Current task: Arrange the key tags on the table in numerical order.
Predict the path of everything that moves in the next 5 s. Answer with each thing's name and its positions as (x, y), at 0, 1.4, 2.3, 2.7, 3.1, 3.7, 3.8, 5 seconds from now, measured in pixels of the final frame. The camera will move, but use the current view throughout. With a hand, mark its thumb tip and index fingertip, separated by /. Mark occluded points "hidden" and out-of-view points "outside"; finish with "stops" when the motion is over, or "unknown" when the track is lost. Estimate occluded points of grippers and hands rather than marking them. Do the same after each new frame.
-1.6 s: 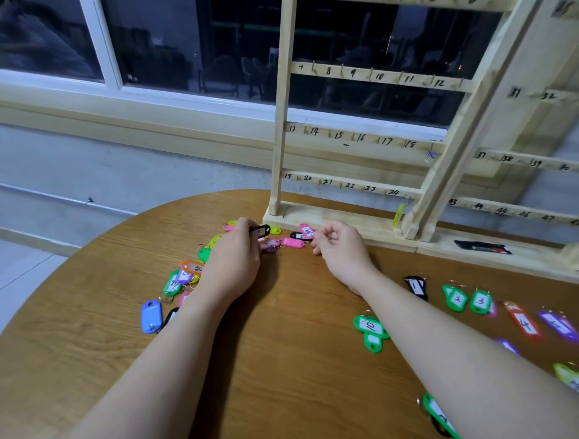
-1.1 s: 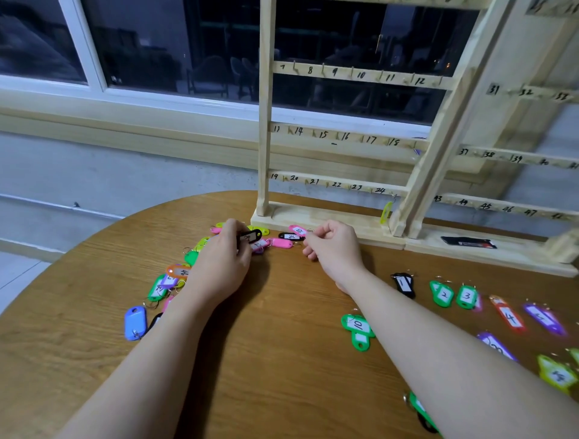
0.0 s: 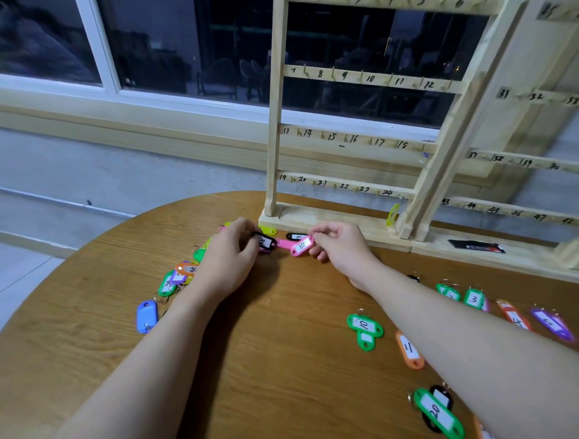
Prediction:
black key tag 28: (265, 242) outside outside outside outside hidden hidden hidden
pink key tag 35: (302, 245) outside outside stops
left hand: (256, 236)/(260, 236) outside outside outside outside (339, 320)/(336, 296) (304, 310)/(306, 290) (271, 249)/(265, 249)
right hand: (318, 235)/(308, 233) outside outside outside outside (547, 341)/(551, 367) (497, 330)/(501, 355) (310, 227)/(308, 234)

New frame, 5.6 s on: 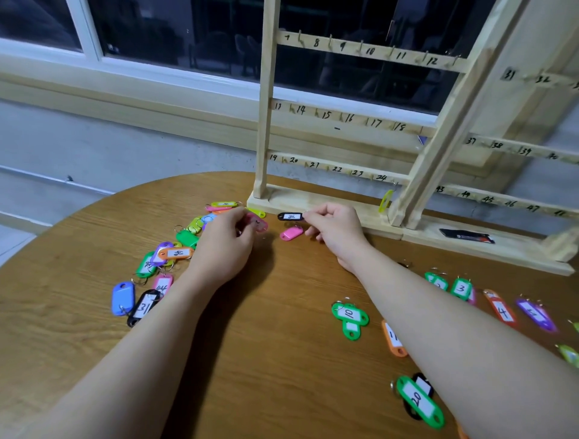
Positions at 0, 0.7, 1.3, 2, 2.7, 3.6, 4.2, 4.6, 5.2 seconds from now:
black key tag 36: (290, 216) (292, 219) (358, 258) outside outside outside hidden hidden hidden
pink key tag 22: (256, 222) (252, 217) (277, 240) (512, 379) (521, 431) (502, 428) stops
left hand: (253, 221)/(256, 229) (251, 216)/(251, 219) (286, 249)/(294, 247) (518, 384)/(535, 392) (555, 410)/(531, 408) (531, 359)/(514, 350) (277, 262)/(271, 241) (227, 237)/(225, 231) (246, 238)/(238, 227)
right hand: (306, 215)/(307, 216) (308, 220)/(301, 213) (371, 242)/(360, 242) outside outside outside (460, 359)/(459, 374) (294, 235)/(292, 230) (291, 229)/(291, 225)

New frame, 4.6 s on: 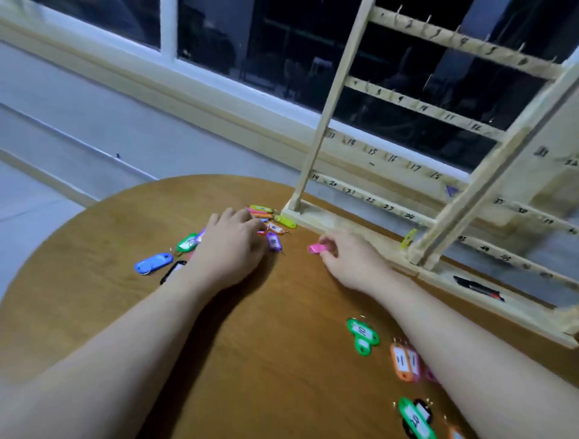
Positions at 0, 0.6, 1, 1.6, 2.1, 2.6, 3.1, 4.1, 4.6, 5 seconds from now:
pink key tag 24: (317, 248) (315, 251) (314, 249) (317, 253) (319, 253) (318, 252) (316, 240) (314, 247) (406, 295) outside
purple key tag 28: (274, 242) (267, 243) (269, 247) (278, 253) (280, 252) (279, 252) (282, 238) (291, 232) (302, 266) (441, 350)
left hand: (263, 238)/(260, 232) (278, 242)/(271, 231) (282, 247)/(277, 243) (279, 246)/(275, 245) (277, 245)/(276, 245) (279, 244)/(281, 237) (273, 237)/(276, 234) (284, 233)/(286, 236) (288, 261)/(303, 249) (399, 326)/(421, 318)
right hand: (320, 249)/(318, 244) (316, 244)/(317, 240) (317, 249)/(318, 253) (324, 253)/(318, 251) (323, 257)/(317, 254) (323, 256)/(318, 253) (323, 245)/(324, 244) (325, 239)/(317, 248) (422, 287)/(414, 302) outside

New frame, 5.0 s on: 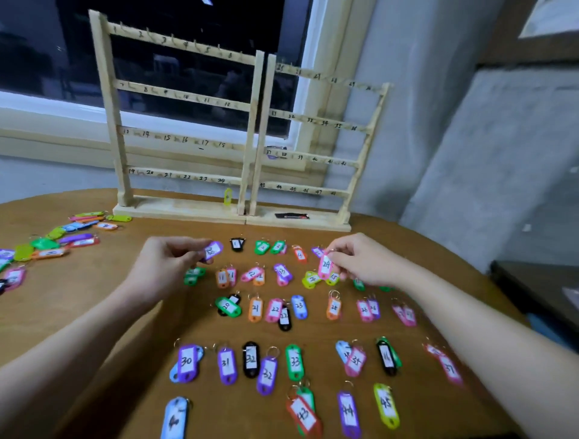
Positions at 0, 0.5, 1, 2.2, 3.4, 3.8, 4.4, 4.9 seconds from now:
pink key tag 24: (326, 265) (415, 295) (474, 320) (467, 291) (314, 301) (316, 299) (316, 308) hidden
purple key tag 28: (213, 251) (337, 264) (413, 282) (457, 306) (441, 315) hidden hidden hidden
left hand: (201, 252)/(211, 240) (313, 257)/(320, 257) (381, 272)/(386, 270) (428, 298)/(434, 305) (226, 271)/(227, 277) (169, 270)/(176, 271) (105, 238)/(111, 233) (91, 234)/(87, 235)
right hand: (331, 255)/(328, 266) (420, 282)/(414, 292) (477, 308)/(471, 318) (471, 283)/(468, 292) (315, 288)/(318, 299) (315, 287)/(324, 298) (292, 263)/(288, 271) (130, 225)/(131, 223)

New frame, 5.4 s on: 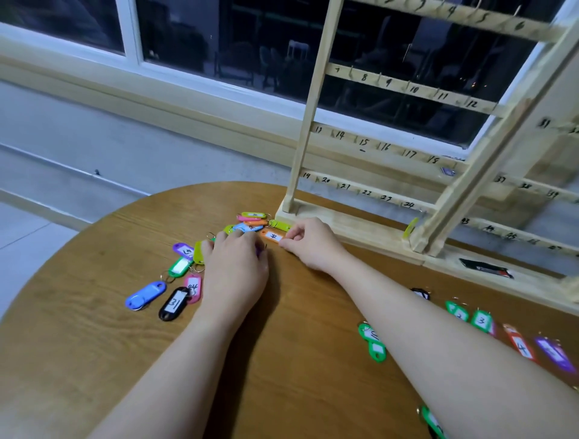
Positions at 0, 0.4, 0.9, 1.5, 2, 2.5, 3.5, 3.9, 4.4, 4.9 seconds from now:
orange key tag 34: (272, 236) (280, 245) (280, 244) (281, 247) (288, 252) (346, 277) outside outside outside outside
red key tag 23: hidden hidden (262, 245) (266, 256) (272, 256) (309, 272) outside outside outside outside
left hand: (261, 245)/(259, 249) (265, 240)/(267, 245) (251, 228)/(254, 233) (258, 240)/(264, 235) (264, 246)/(271, 238) (300, 262)/(304, 261) outside outside outside outside
right hand: (279, 241)/(285, 242) (278, 245)/(285, 234) (290, 235)/(292, 245) (290, 245)/(297, 244) (296, 244)/(288, 241) (351, 266)/(347, 266) outside outside outside outside

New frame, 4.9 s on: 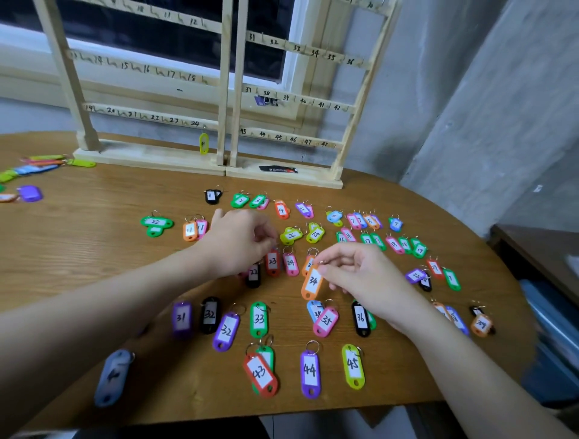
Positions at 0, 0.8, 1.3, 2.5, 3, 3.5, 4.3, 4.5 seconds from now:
orange key tag 34: (313, 281) (276, 320) stops
orange key tag 46: (7, 197) (7, 197) (7, 197) (22, 195) (32, 193) (42, 187) (26, 167) (21, 163)
purple key tag 27: (30, 194) (30, 194) (30, 194) (71, 190) (64, 179) (72, 174) (63, 175) (74, 173)
left hand: (273, 235)/(274, 239) (145, 225)/(145, 225) outside (12, 186)/(9, 192) (23, 177)/(29, 185) (26, 182)/(37, 178) (19, 174)/(17, 168) (12, 168)/(14, 164)
right hand: (319, 268)/(313, 265) (263, 276)/(263, 276) (97, 216)/(95, 224) (87, 192)/(85, 206) (73, 180)/(70, 192) (81, 179)/(71, 194) (73, 180)/(58, 180) (82, 180)/(71, 177)

